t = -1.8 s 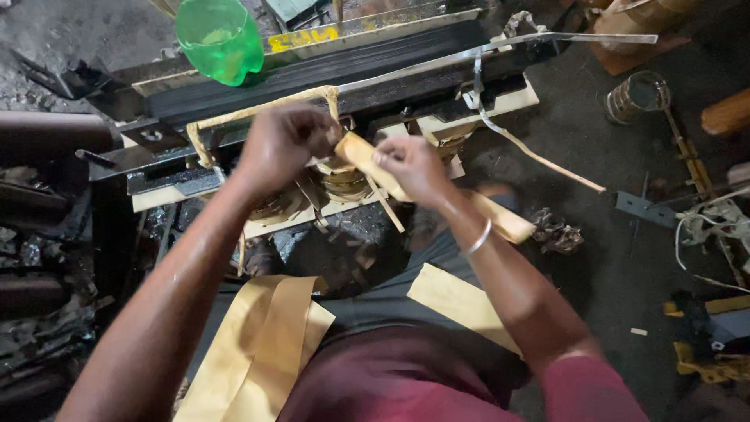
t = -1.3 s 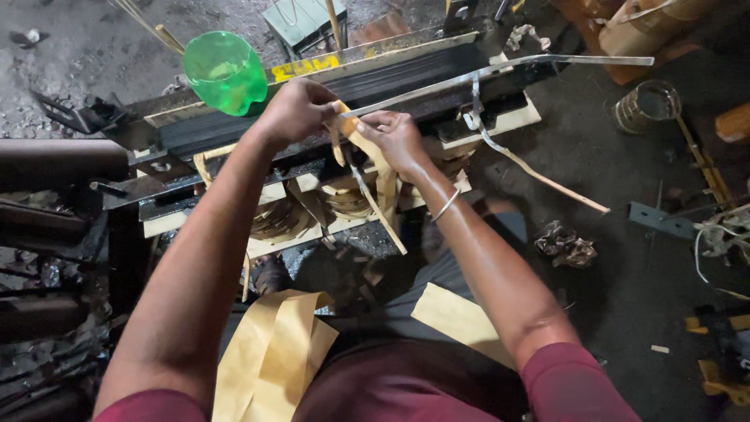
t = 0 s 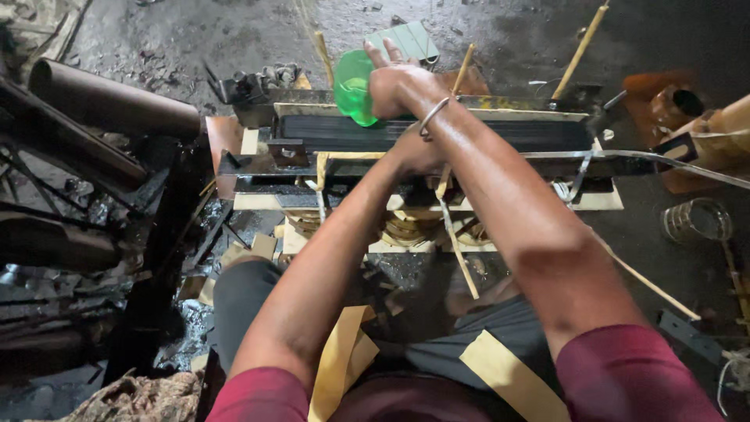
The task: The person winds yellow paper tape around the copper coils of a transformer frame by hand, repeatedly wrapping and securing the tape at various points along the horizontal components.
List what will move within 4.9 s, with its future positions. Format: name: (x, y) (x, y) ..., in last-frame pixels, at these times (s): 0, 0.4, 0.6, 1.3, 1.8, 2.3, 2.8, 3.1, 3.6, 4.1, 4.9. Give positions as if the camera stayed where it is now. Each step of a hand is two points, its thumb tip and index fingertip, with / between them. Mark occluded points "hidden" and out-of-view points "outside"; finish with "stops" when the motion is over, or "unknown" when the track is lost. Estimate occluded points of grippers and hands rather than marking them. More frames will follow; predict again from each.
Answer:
long yellow paper tape strip: (468, 177) (469, 180) (470, 181) (471, 171) (478, 176) (475, 182) (472, 183) (475, 205) (474, 169) (498, 133) (568, 137)
left hand: (461, 149)/(456, 142) (465, 149)/(459, 145) (453, 154)/(452, 148) (449, 158)/(460, 156) (458, 155)/(468, 153) (462, 160)/(462, 161) (456, 166)/(457, 160) (453, 166)/(454, 161) (460, 156)/(454, 153) (459, 160)/(462, 151) (448, 160)/(464, 156)
right hand: (382, 111)/(377, 95) (387, 110)/(377, 97) (397, 105)/(373, 84) (475, 190)/(464, 160) (451, 198)/(466, 171) (467, 196)/(478, 178) (469, 176)/(466, 174) (475, 173)/(467, 176) (493, 142)/(477, 143) (545, 96)/(532, 84) (491, 185)/(510, 150)

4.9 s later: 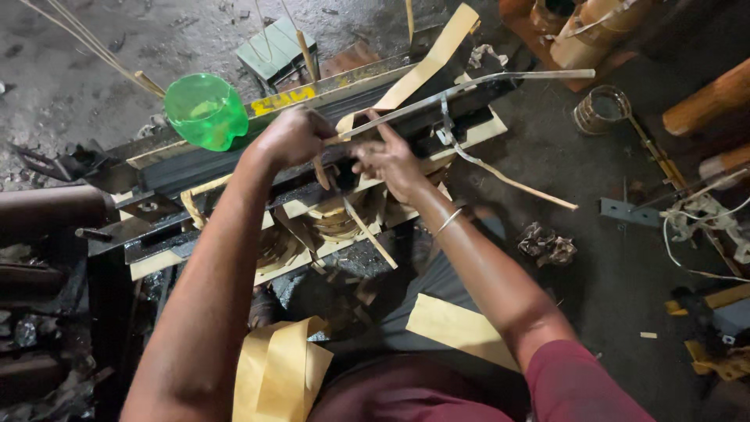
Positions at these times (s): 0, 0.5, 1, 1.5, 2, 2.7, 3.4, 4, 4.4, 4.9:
long yellow paper tape strip: (412, 80) (396, 81) (397, 121) (389, 176) (374, 183) (367, 198) (334, 171) (372, 93) (378, 166) (401, 150)
left hand: (316, 145)/(332, 135) (326, 144)/(340, 137) (327, 151)/(337, 136) (327, 147)/(331, 135) (320, 152)/(332, 141) (328, 142)/(325, 130) (333, 140)/(337, 129) (340, 140)/(339, 144) stops
right hand: (362, 153)/(370, 112) (358, 162)/(357, 123) (359, 172)/(369, 154) (436, 213)/(452, 195) (357, 159)/(357, 160) (356, 100)/(352, 111) (407, 126)/(391, 124) (357, 161)/(352, 156) (391, 182)/(399, 178) (412, 141)/(414, 151)

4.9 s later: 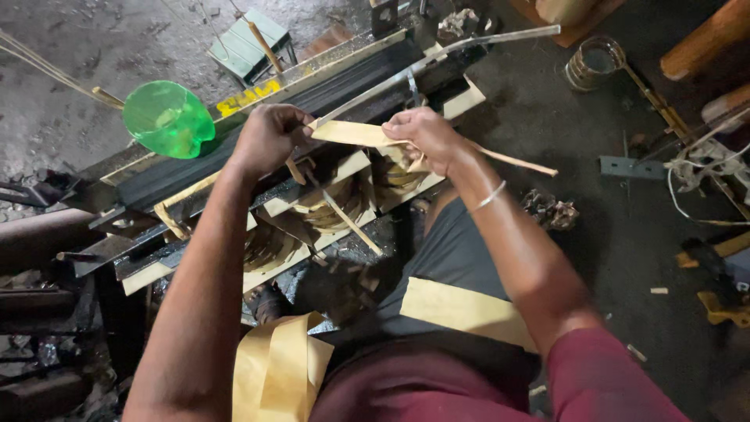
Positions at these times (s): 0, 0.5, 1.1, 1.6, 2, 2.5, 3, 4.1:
long yellow paper tape strip: (373, 136) (352, 104) (355, 48) (362, 102) (365, 81) (377, 126) (352, 51) (303, 66)
left hand: (308, 133)/(311, 130) (311, 129)/(307, 125) (310, 128)/(320, 116) (327, 128)/(326, 125) (327, 120)/(323, 122) (336, 126)/(324, 114) (332, 119)/(327, 105) (338, 113)/(349, 114)
right hand: (383, 125)/(386, 135) (362, 61)/(351, 61) outside/(373, 18) (349, 161)/(353, 123) (358, 126)/(358, 129) (375, 65)/(378, 77) (366, 13)/(356, 20) (362, 118)/(356, 103)

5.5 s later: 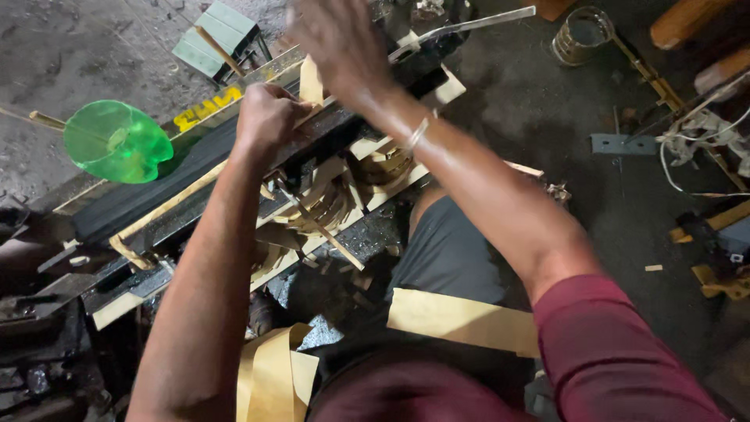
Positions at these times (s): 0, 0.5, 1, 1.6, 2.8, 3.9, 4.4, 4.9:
long yellow paper tape strip: (311, 80) (334, 54) (331, 53) (363, 111) (332, 48) (338, 54) (337, 63) (382, 123)
left hand: (309, 103)/(304, 110) (309, 113)/(319, 105) (307, 118)/(318, 109) (317, 121)/(321, 112) (330, 115)/(338, 104) (339, 110)/(335, 93) (332, 106)/(342, 94) (341, 108)/(346, 101)
right hand: (319, 45)/(296, 34) (354, 113)/(326, 87) (342, 123)/(358, 93) (367, 143)/(366, 129) (363, 93)/(364, 75) (345, 30)/(331, 25) (360, 110)/(357, 101) (387, 106)/(390, 121)

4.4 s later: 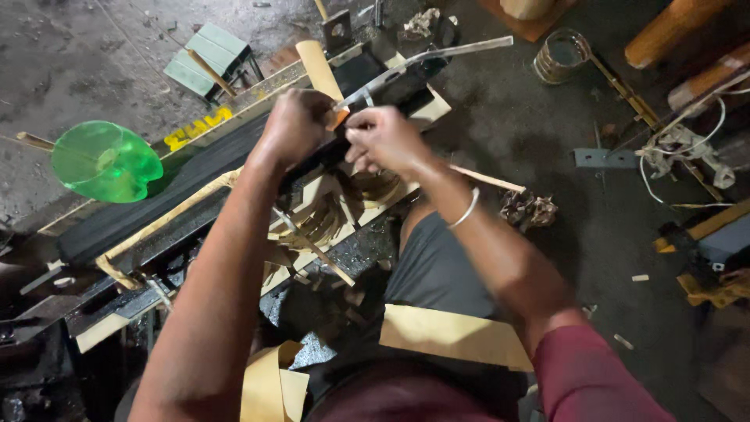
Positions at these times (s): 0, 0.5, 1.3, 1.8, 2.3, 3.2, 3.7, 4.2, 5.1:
long yellow paper tape strip: (323, 80) (370, 137) (313, 59) (345, 121) (370, 119) (315, 79) (354, 118) (357, 121) (343, 88)
left hand: (320, 121)/(330, 109) (329, 123)/(334, 115) (331, 119)/(336, 102) (347, 123)/(349, 117) (342, 131)/(338, 111) (341, 127)/(340, 110) (349, 121)/(351, 120) (341, 123)/(347, 121) (346, 108)/(344, 100)
right hand: (347, 125)/(344, 116) (374, 121)/(378, 135) (325, 45)/(313, 51) (354, 134)/(352, 119) (375, 99)/(369, 110) (374, 75)/(357, 87) (346, 139)/(369, 104) (368, 129)/(370, 111) (349, 61)/(352, 57)

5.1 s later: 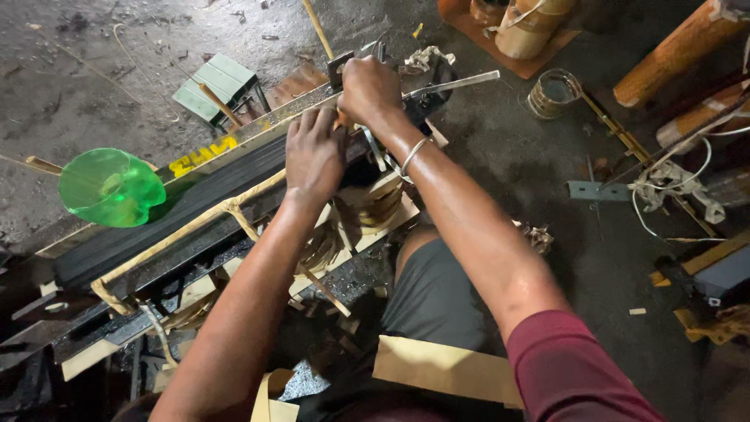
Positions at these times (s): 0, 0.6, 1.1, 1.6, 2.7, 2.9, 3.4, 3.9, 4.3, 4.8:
long yellow paper tape strip: (343, 115) (357, 136) (355, 144) (362, 138) (355, 105) (344, 95) (355, 116) (356, 125) (363, 128) (372, 128)
left hand: (346, 135)/(344, 127) (355, 146)/(357, 138) (351, 146)/(360, 144) (354, 145)/(359, 122) (355, 123)/(342, 116) (349, 126)/(353, 123) (362, 133)/(360, 124) (354, 134)/(368, 128) (352, 139)/(362, 123) (351, 132)/(359, 118)
right hand: (350, 89)/(354, 86) (388, 132)/(390, 120) (368, 150)/(377, 124) (364, 151)/(385, 115) (360, 104)/(357, 96) (358, 100)/(361, 102) (387, 129)/(388, 116) (367, 137)/(360, 115) (368, 130)/(368, 123) (372, 121)/(380, 121)

